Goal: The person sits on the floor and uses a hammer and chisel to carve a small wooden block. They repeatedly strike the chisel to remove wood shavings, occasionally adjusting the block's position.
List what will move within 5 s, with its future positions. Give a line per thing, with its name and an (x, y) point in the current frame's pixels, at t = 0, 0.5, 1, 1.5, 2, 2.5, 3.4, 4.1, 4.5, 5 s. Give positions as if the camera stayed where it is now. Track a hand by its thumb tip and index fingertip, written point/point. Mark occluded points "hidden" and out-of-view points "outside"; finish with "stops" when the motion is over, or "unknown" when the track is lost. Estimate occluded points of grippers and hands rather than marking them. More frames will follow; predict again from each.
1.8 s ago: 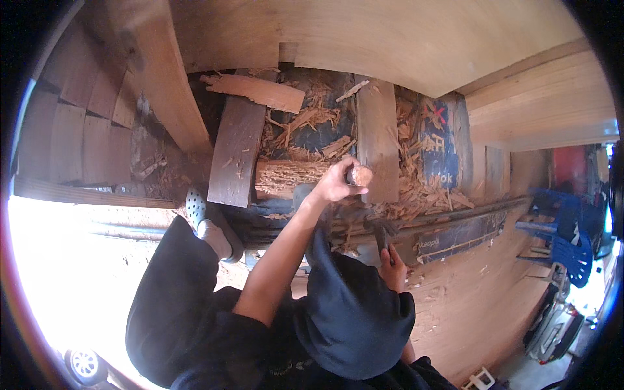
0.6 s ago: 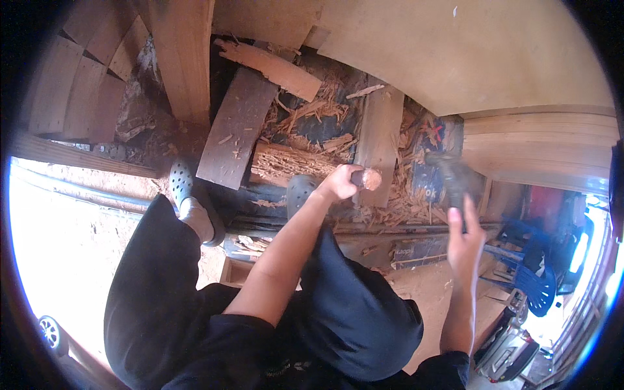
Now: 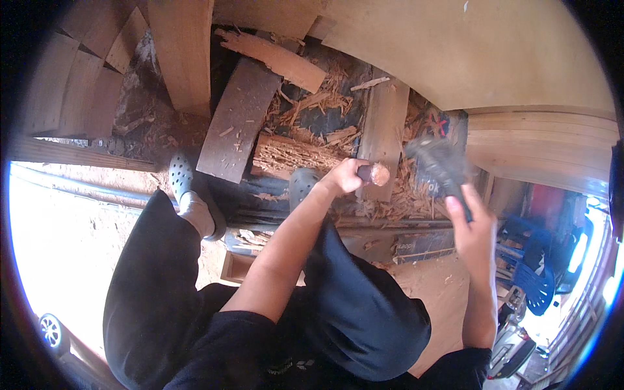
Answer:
claw hammer with dark handle: (452, 185) (446, 182) (423, 176) (463, 171) (476, 182) (485, 202) (383, 276) (365, 262) (365, 256) (467, 257)
wooden-handled chisel: (369, 174) (371, 174) (372, 177) (373, 177) (376, 180) (380, 182) (375, 179) (337, 140) (336, 146) (352, 161)
left hand: (367, 184)/(371, 174) (366, 186)/(370, 176) (365, 183)/(373, 173) (365, 184)/(370, 176) (363, 184)/(374, 171) (367, 184)/(374, 174) (385, 196)/(380, 179) (357, 155)/(349, 148) (352, 162)/(345, 156) (362, 176)/(360, 164)
right hand: (451, 204)/(459, 183) (446, 197)/(454, 181) (426, 198)/(434, 173) (458, 195)/(464, 173) (468, 206)/(476, 186) (473, 223)/(484, 204) (384, 286)/(389, 279) (364, 274)/(365, 275) (362, 261)/(361, 270) (463, 278)/(445, 255)

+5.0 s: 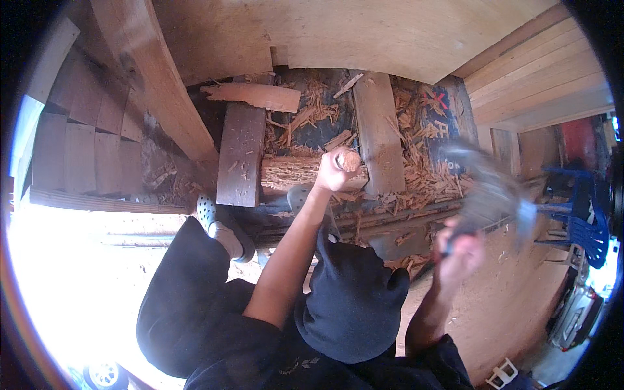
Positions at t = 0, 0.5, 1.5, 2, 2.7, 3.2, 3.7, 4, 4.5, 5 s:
claw hammer with dark handle: (472, 220) (418, 187) (492, 262) (519, 263) (383, 220) (378, 195) (419, 213) (422, 208) (425, 194) (405, 200)
wooden-handled chisel: (346, 161) (349, 164) (350, 164) (350, 165) (351, 169) (346, 168) (333, 159) (337, 166) (309, 173) (285, 178)
left hand: (359, 172)/(355, 162) (358, 171)/(357, 161) (359, 174)/(357, 161) (359, 175)/(356, 164) (358, 173)/(353, 163) (366, 185)/(355, 153) (347, 175)/(337, 165) (322, 173)/(328, 176) (292, 176)/(294, 175) (271, 186)/(276, 176)
right hand: (468, 245)/(450, 226) (411, 206)/(418, 204) (499, 299)/(483, 239) (523, 282)/(511, 233) (384, 237)/(387, 243) (375, 204)/(382, 210) (357, 185)/(373, 174) (363, 173)/(376, 153) (358, 175)/(375, 180) (349, 181)/(363, 181)

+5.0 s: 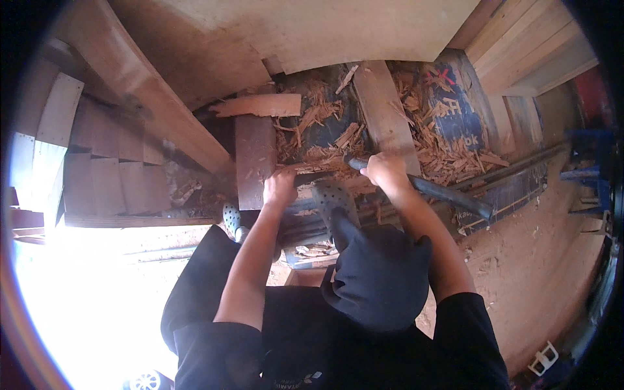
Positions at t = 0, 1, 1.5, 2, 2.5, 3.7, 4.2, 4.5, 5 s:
claw hammer with dark handle: (419, 183) (420, 184) (426, 184) (431, 189) (432, 190) (415, 165) (389, 172) (500, 164) (421, 168)
wooden-handled chisel: (300, 178) (296, 186) (323, 158) (308, 152) (320, 145) (352, 158) (351, 156) (355, 159) (357, 161)
rough chipped wooden block: (320, 167) (317, 168) (308, 177) stops
left hand: (288, 187)/(292, 178) (297, 196)/(293, 182) (343, 160)/(329, 147) (333, 151)/(317, 140) (345, 148)/(332, 141) (364, 162)/(357, 152) stops
right hand: (360, 172)/(375, 170) (362, 171)/(377, 168) (365, 169)/(382, 167) (367, 170)/(385, 168) (368, 171)/(386, 169) (418, 183)/(424, 190) (397, 188)/(401, 185) (501, 181)/(471, 192) (421, 191)/(430, 192)

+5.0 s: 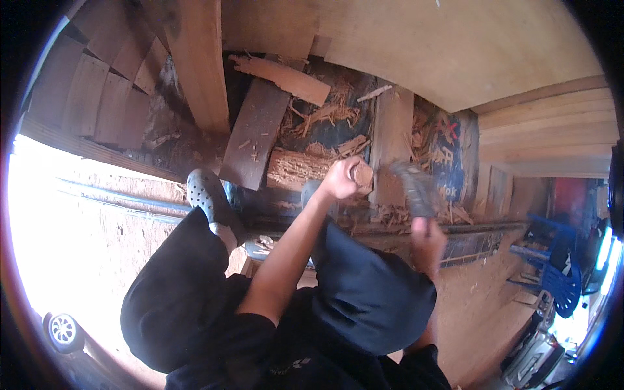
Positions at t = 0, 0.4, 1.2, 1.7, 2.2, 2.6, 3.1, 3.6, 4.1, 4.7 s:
claw hammer with dark handle: (420, 205) (459, 256) (395, 212) (379, 201) (407, 236) (423, 239) (425, 229) (421, 224) (422, 227) (421, 230)
wooden-handled chisel: (360, 175) (360, 174) (361, 178) (361, 176) (366, 177) (356, 177) (368, 184) (328, 162) (312, 148) (306, 144)
left hand: (365, 181)/(364, 170) (365, 182)/(364, 170) (367, 184)/(365, 172) (366, 183)/(364, 173) (384, 188)/(369, 170) (366, 184)/(360, 175) (368, 182)/(367, 173) (349, 170)/(343, 163) (340, 152)/(329, 151) (331, 150)/(320, 146)
right hand: (415, 225)/(418, 227) (471, 278)/(455, 242) (395, 223)/(389, 223) (381, 208)/(383, 219) (370, 192)/(379, 201) (368, 188)/(385, 204) (378, 191)/(383, 192) (369, 184)/(386, 197) stops

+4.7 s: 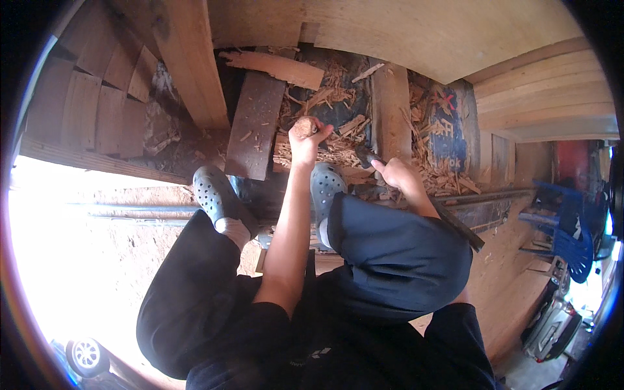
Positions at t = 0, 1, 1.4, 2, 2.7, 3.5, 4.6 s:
claw hammer with dark handle: (431, 202) (430, 204) (429, 203) (429, 204) (429, 205) (522, 225) (415, 165)
wooden-handled chisel: (307, 128) (319, 127) (314, 130) (323, 137) (328, 134) (350, 135) (352, 143)
left hand: (332, 131)/(322, 129) (342, 131)/(332, 129) (338, 128)/(327, 127) (345, 136)/(335, 133) (352, 140)/(342, 134) (370, 144)/(358, 138) (367, 151)/(361, 143)
right hand: (374, 162)/(390, 172) (374, 163)/(390, 175) (373, 161)/(390, 177) (374, 163)/(390, 175) (374, 163)/(389, 173) (534, 240)/(500, 228) (422, 189)/(415, 203)

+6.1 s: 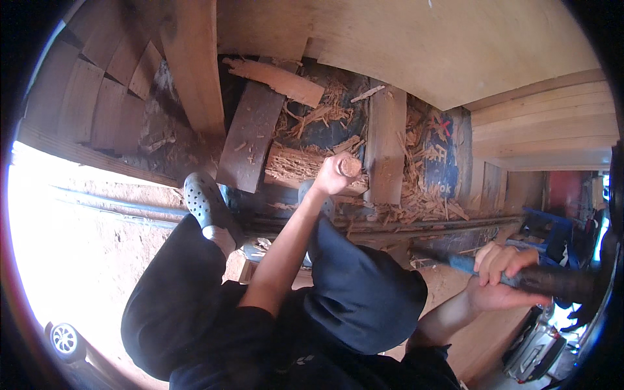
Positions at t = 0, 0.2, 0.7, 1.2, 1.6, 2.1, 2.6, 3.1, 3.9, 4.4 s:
claw hammer with dark handle: (522, 277) (418, 217) (380, 211) (401, 250) (398, 230) (415, 229) (413, 208) (415, 219) (413, 214) (413, 221)
wooden-handled chisel: (348, 167) (348, 167) (348, 171) (344, 170) (342, 172) (342, 174) (356, 174) (361, 172) (355, 172) (362, 173)
left hand: (360, 177)/(355, 168) (360, 177)/(356, 167) (359, 174)/(352, 167) (360, 183)/(349, 171) (363, 186)/(353, 169) (358, 175)/(351, 169) (367, 177)/(362, 167) (368, 176)/(364, 166) (368, 180)/(362, 169) (373, 177)/(366, 169)
right hand: (532, 301)/(505, 267) (407, 231)/(396, 226) (382, 220)/(379, 228) (359, 215)/(373, 228) (375, 200)/(383, 213) (373, 187)/(385, 207) (367, 182)/(378, 190) (371, 190)/(380, 200) stops

